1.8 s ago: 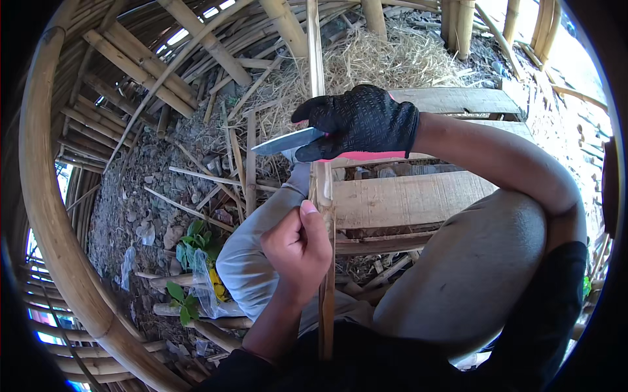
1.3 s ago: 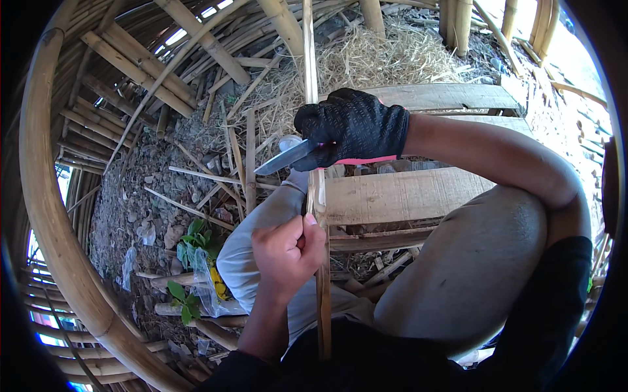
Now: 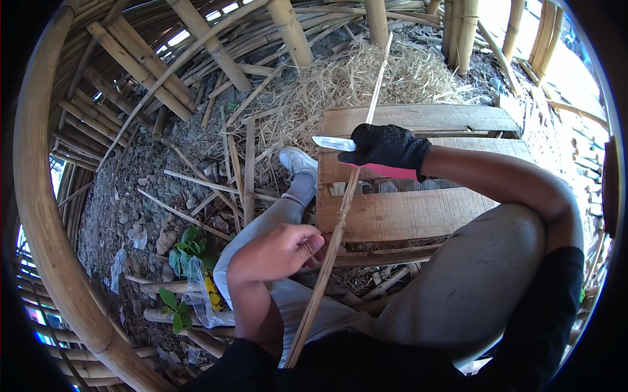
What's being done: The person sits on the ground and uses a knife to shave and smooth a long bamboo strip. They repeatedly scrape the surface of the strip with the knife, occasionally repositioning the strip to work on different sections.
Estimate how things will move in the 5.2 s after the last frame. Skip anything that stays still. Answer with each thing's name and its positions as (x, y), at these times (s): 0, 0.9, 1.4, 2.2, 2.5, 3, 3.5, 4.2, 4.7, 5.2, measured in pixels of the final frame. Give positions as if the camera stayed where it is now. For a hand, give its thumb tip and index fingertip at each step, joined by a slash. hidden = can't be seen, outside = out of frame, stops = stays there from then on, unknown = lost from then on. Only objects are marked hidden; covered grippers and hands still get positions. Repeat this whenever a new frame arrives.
knife: (343, 145) (308, 179) (320, 173) (327, 187) (330, 186) (336, 187) (362, 118) (363, 135) (307, 199) (318, 184)
thin bamboo strip: (344, 208) (294, 210) (295, 209) (311, 223) (310, 224) (312, 223) (311, 222) (310, 224) (301, 223) (304, 224)
left hand: (322, 236)/(319, 238) (278, 221)/(304, 242) (281, 209)/(295, 229) (296, 232)/(306, 255) (293, 233)/(302, 257) (292, 234)/(300, 256) (292, 233)/(315, 252) (293, 233)/(302, 246) (288, 232)/(292, 242) (291, 235)/(295, 246)
right hand: (343, 161)/(359, 148) (319, 182)/(329, 177) (329, 176)/(332, 171) (339, 191)/(354, 184) (344, 194)/(352, 188) (349, 189)/(364, 183) (370, 128)/(384, 121) (376, 142)/(380, 137) (324, 205)/(337, 197) (326, 193)/(343, 184)

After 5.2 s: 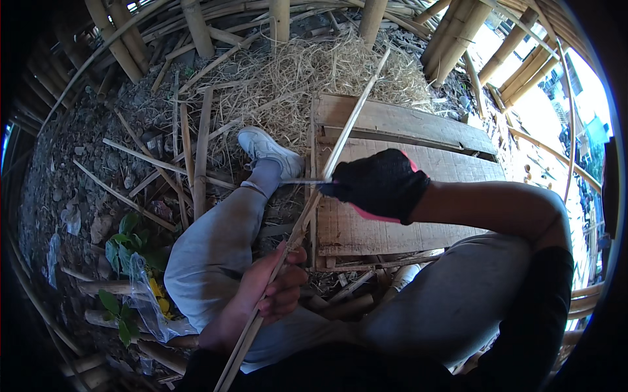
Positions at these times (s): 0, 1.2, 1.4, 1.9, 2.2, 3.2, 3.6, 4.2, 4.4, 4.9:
knife: (317, 181) (360, 114) (365, 117) (302, 204) (303, 227) (325, 165) (351, 129) (305, 216) (309, 212) (321, 202)
thin bamboo strip: (298, 230) (300, 224) (303, 225) (301, 232) (297, 238) (301, 234) (304, 233) (298, 234) (301, 236) (309, 238)
left hand: (279, 243)/(289, 259) (278, 237)/(287, 257) (281, 240)/(290, 260) (282, 243)/(288, 259) (286, 243)/(292, 257) (283, 252)/(289, 267) (283, 249)/(289, 267) (272, 244)/(296, 256) (278, 248)/(299, 259) (285, 252)/(301, 268)
right hand: (330, 194)/(344, 185) (373, 124)/(378, 124) (378, 125)/(385, 124) (325, 210)/(337, 201) (323, 230)/(330, 216) (339, 175)/(353, 175) (367, 136)/(374, 138) (327, 229)/(346, 212) (333, 223)/(348, 209) (341, 205)/(358, 199)

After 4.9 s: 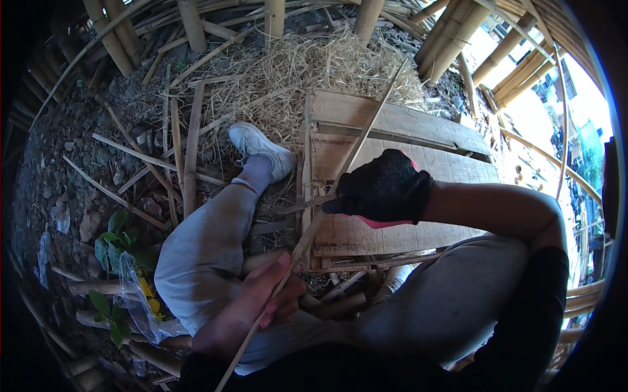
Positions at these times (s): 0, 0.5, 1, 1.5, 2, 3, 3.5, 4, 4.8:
knife: (317, 201) (343, 156) (387, 116) (391, 110) (393, 95) (419, 104) (327, 147) (346, 116) (362, 103)
thin bamboo strip: (305, 238) (302, 237) (311, 237) (309, 230) (300, 232) (277, 221) (296, 225) stops
left hand: (280, 253)/(296, 269) (276, 250)/(293, 264) (283, 249)/(299, 265) (277, 247)/(293, 262) (270, 249)/(284, 265) (253, 235)/(264, 249) (271, 238)/(287, 250) stops
right hand: (338, 205)/(354, 198) (357, 167)/(361, 165) (400, 126)/(397, 124) (400, 118)/(405, 120) (403, 114)/(407, 104) (430, 120)/(425, 103) (360, 155)/(352, 146) (366, 128)/(374, 143) (367, 105)/(384, 131)

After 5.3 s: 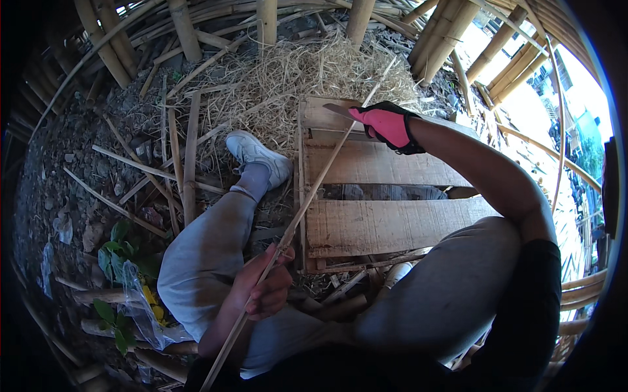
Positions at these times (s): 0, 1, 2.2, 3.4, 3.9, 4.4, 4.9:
knife: (344, 112) (331, 127) (344, 209) (426, 117) (452, 109) (561, 213) (463, 289)
thin bamboo strip: (289, 234) (292, 240) (321, 257) (274, 79) (384, 72) stops
left hand: (267, 245)/(277, 258) (267, 248)/(282, 261) (299, 280)/(309, 298) (312, 95)/(300, 92) (262, 121)/(259, 97) (388, 209)/(391, 163) (483, 195)/(489, 189)
right hand: (348, 109)/(369, 133) (340, 128)/(358, 145) (368, 216)/(355, 208) (444, 129)/(443, 137) (466, 122)/(462, 130) (555, 219)/(546, 215) (461, 292)/(458, 297)

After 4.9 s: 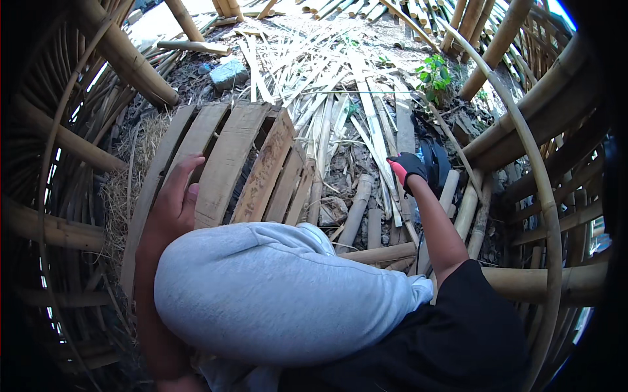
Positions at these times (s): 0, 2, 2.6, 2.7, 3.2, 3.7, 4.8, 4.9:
knife: (390, 153) (357, 153) (362, 143) (360, 130) (355, 136) (322, 89) (335, 127) (340, 121)
wide bamboo strip: (367, 103) (367, 103) (369, 109) (358, 96) (366, 102) (308, 104) (247, 158) (246, 160)
left hand: (195, 182)/(202, 159) (217, 186)/(223, 166) (219, 182)/(227, 163) (210, 184)/(218, 167) (217, 183)/(222, 165) (145, 174)/(160, 150) (46, 284)/(47, 256) (53, 312)/(48, 285)
right hand: (390, 158)/(397, 161) (360, 160)/(366, 163) (370, 143)/(366, 143) (365, 132)/(359, 133) (361, 137)/(352, 136) (282, 98)/(282, 118) (315, 119)/(308, 130) (318, 118)/(314, 130)

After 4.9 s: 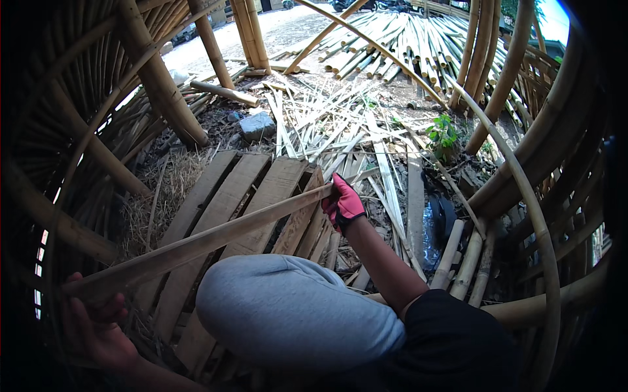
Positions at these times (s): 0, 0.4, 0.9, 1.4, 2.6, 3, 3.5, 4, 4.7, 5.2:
knife: (355, 178) (321, 138) (148, 92) hidden (186, 338) (205, 361) (173, 301) (198, 365) (205, 368) (183, 316)
wide bamboo strip: (299, 201) (273, 171) (147, 219) (171, 289) (190, 335) (194, 336) (194, 335) (191, 336) (198, 335) (190, 341)
left hand: (69, 300)/(67, 274) (90, 357)/(93, 340) (153, 362)/(194, 352) (200, 381)/(225, 380) (210, 383)/(209, 388) (215, 385)/outside (214, 382)/outside (214, 389)/outside (215, 387)/outside (208, 389)/outside
right hand: (337, 175)/(332, 186) (292, 143)/(288, 152) (123, 125)/(127, 128) (129, 226)/(140, 220) (198, 335)/(197, 337) (208, 347)/(207, 345) (183, 304)/(184, 298) (195, 353)/(195, 344) (206, 357)/(211, 348) (190, 316)/(188, 312)

